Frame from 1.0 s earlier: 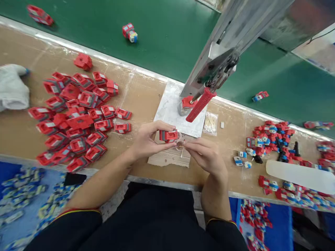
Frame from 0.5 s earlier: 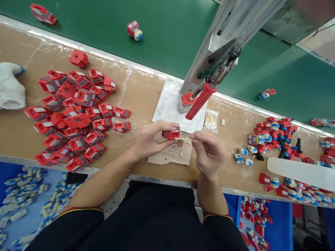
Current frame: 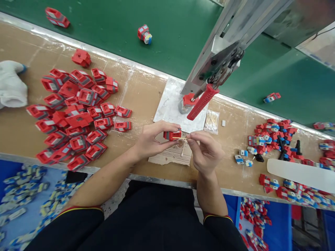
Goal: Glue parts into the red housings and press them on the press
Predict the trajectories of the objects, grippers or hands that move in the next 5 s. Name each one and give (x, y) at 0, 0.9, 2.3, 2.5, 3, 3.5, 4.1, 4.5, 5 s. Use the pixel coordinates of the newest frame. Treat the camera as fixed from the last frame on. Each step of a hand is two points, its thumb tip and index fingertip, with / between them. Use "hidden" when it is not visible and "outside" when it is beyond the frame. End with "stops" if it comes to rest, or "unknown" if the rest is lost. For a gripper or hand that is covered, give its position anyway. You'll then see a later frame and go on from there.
red toy housing: (172, 135) (172, 135) (170, 136) (170, 136) (171, 135) (171, 135) (172, 137) (172, 138) (167, 130)
cotton swab: (181, 138) (181, 139) (183, 138) (182, 139) (199, 140) (192, 142) (181, 142) (187, 139) (181, 142)
left hand: (179, 143)/(179, 133) (180, 142)/(180, 133) (179, 141)/(179, 134) (179, 141)/(178, 135) (179, 142)/(176, 134) (178, 142)/(177, 134) (180, 145)/(178, 137) (180, 144)/(178, 137) (174, 140)/(172, 128)
right hand: (188, 138)/(187, 137) (189, 139)/(185, 137) (189, 140)/(185, 136) (188, 140)/(186, 137) (204, 140)/(201, 139) (198, 142)/(196, 141) (188, 141)/(186, 140) (194, 139)/(190, 139) (184, 153)/(180, 146)

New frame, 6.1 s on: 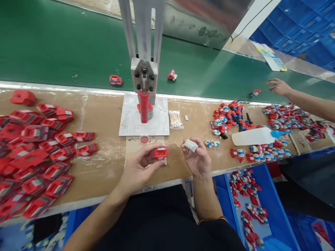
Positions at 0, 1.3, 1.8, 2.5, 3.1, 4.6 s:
red toy housing: (161, 153) (122, 158) (71, 167) (63, 164) (79, 143) hidden
red housing with blue-white insert: (144, 107) (144, 107) (144, 107) (143, 106) (186, 89) hidden
white and blue toy insert: (191, 145) (124, 166) (77, 174) (76, 173) (95, 149) hidden
red-handled press lever: (144, 107) (144, 107) (144, 84) outside outside (142, 105)
left hand: (165, 162)/(164, 148) (126, 169)/(118, 156) (56, 181)/(82, 156) (52, 187)/(73, 157) (92, 153)/(78, 143) unknown
right hand: (194, 148)/(188, 141) (157, 152)/(152, 143) (174, 123)/(148, 50) (141, 116)/(147, 107) (185, 80)/(186, 79) (135, 101)/(119, 98)

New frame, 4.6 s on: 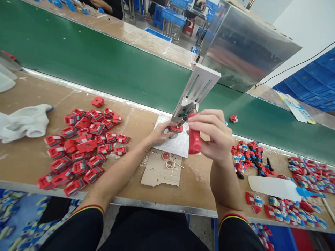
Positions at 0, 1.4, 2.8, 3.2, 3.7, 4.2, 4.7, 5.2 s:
red toy housing: (174, 108) (174, 108) (174, 178) (151, 138) (156, 146) (158, 151) (161, 156) (161, 156)
cotton swab: (178, 165) hidden hidden (176, 165) (170, 163) (179, 161) (169, 160) (171, 160)
red-handled press lever: (194, 135) (182, 138) (181, 131) stops
right hand: (189, 131)/(183, 128) (178, 151)/(186, 161) (170, 191)/(171, 175) (177, 170)/(174, 167) (169, 163)/(168, 165) (179, 161)/(182, 163) (173, 156)/(179, 159) (175, 157)/(180, 160)

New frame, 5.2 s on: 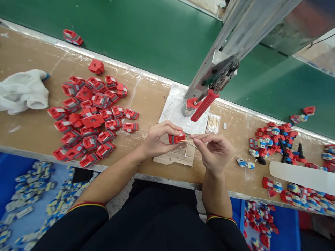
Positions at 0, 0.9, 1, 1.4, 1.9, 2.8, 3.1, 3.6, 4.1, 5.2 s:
red toy housing: (177, 138) (180, 137) (181, 137) (181, 137) (182, 136) (183, 139) (183, 139) (183, 138) (182, 138) (186, 133)
cotton swab: (186, 141) (185, 141) (184, 144) (185, 142) (203, 142) (189, 142) (187, 142) (189, 141) (190, 141) (193, 145)
left hand: (184, 145)/(181, 137) (183, 143)/(182, 137) (183, 144)/(182, 137) (184, 143)/(182, 137) (184, 145)/(180, 137) (187, 150)/(184, 139) (187, 149)/(183, 140) (186, 147)/(183, 139) (186, 147)/(182, 139) (181, 143)/(176, 130)
right hand: (194, 139)/(200, 144) (191, 142)/(194, 148) (190, 144)/(194, 149) (192, 142)/(196, 148) (206, 143)/(211, 148) (196, 143)/(201, 148) (193, 143)/(200, 148) (195, 141)/(200, 149) (196, 141)/(202, 148) (248, 143)/(246, 144)

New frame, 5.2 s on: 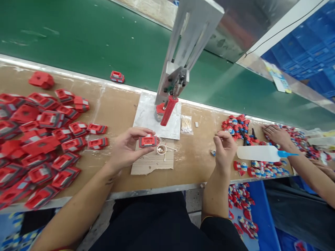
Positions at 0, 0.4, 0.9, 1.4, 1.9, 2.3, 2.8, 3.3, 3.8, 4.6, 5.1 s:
red toy housing: (161, 108) (161, 108) (161, 108) (161, 108) (161, 108) (161, 108) (161, 108) (161, 108) (202, 96) (213, 97) (213, 97)
red toy housing: (149, 141) (139, 133) (154, 145) (154, 147) (153, 147) (146, 141) (126, 126) (122, 123) (126, 120) (157, 106) (162, 108)
red toy housing: (117, 77) (117, 77) (117, 77) (117, 77) (117, 77) (117, 77) (117, 77) hidden hidden (227, 65) hidden
white and blue toy insert: (214, 153) (214, 151) (197, 150) (175, 147) (161, 150) (148, 149) (126, 130) (125, 128) (133, 125) hidden hidden
red-handled press lever: (169, 111) (169, 111) (169, 111) (169, 111) (169, 111) (169, 111) (168, 113) outside outside outside (213, 60)
left hand: (155, 149)/(148, 138) (148, 139)/(139, 126) (162, 155)/(158, 140) (160, 158)/(159, 141) (159, 159)/(159, 137) (152, 154)/(152, 128) (133, 131)/(121, 121) (131, 131)/(121, 113) (129, 123)/(127, 115) (161, 114)/(159, 101) (164, 115)/(163, 105)
right hand: (214, 137)/(213, 137) (213, 144)/(213, 143) (200, 153)/(199, 142) (176, 152)/(177, 143) (164, 156)/(157, 143) (147, 155)/(145, 143) (175, 151)/(167, 139) (182, 100)/(184, 99) (191, 102)/(195, 99) (223, 57)/(213, 48) unknown

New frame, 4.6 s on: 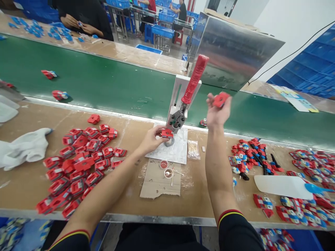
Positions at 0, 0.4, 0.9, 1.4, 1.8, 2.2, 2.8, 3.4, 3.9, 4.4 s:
red toy housing: (221, 100) (226, 90) (153, 154) (155, 162) (134, 195) (117, 172) (121, 176) stops
red-handled press lever: (195, 79) (198, 107) (184, 126) (176, 136) (179, 134) (179, 134) (179, 134) (179, 134) hidden hidden
black smartphone: hidden hidden (57, 231) (57, 231) (57, 231) (57, 231) (57, 231) (56, 223) (54, 225) (53, 219)
blue crate of white inserts: (24, 236) (24, 236) (24, 236) (24, 236) (24, 236) (24, 236) (24, 236) outside outside hidden
right hand: (216, 96)/(209, 89) (242, 92)/(212, 65) (136, 173)/(136, 146) (146, 175)/(144, 158) (134, 212)/(127, 198) (138, 250)/outside outside (84, 219)/(97, 196) (92, 207)/(99, 201) unknown

